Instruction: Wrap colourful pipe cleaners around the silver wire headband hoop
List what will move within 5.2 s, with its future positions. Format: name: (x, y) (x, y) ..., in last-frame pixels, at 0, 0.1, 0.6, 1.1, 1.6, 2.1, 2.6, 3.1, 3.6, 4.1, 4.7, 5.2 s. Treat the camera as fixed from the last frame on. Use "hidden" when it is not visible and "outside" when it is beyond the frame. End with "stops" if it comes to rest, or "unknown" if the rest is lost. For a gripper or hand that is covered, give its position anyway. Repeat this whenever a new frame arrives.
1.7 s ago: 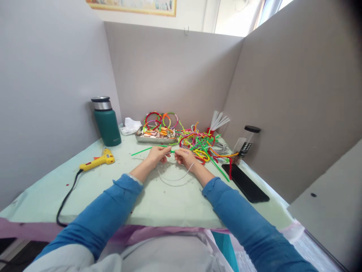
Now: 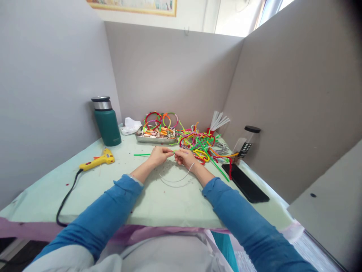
green pipe cleaner: (148, 155) (148, 155) (132, 171) (132, 171) (132, 171) (131, 171) (131, 170) (131, 170) (130, 169) hidden hidden hidden

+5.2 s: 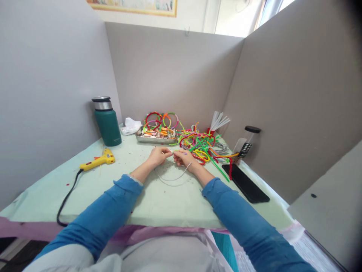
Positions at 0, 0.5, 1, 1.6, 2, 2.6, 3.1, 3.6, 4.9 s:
green pipe cleaner: hidden (131, 171) (159, 168) (160, 168) (161, 167) (162, 166) (162, 166) (160, 167) (160, 160)

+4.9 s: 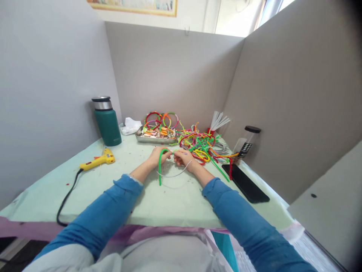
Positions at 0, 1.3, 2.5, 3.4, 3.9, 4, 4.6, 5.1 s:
green pipe cleaner: (160, 160) (157, 157) (155, 145) stops

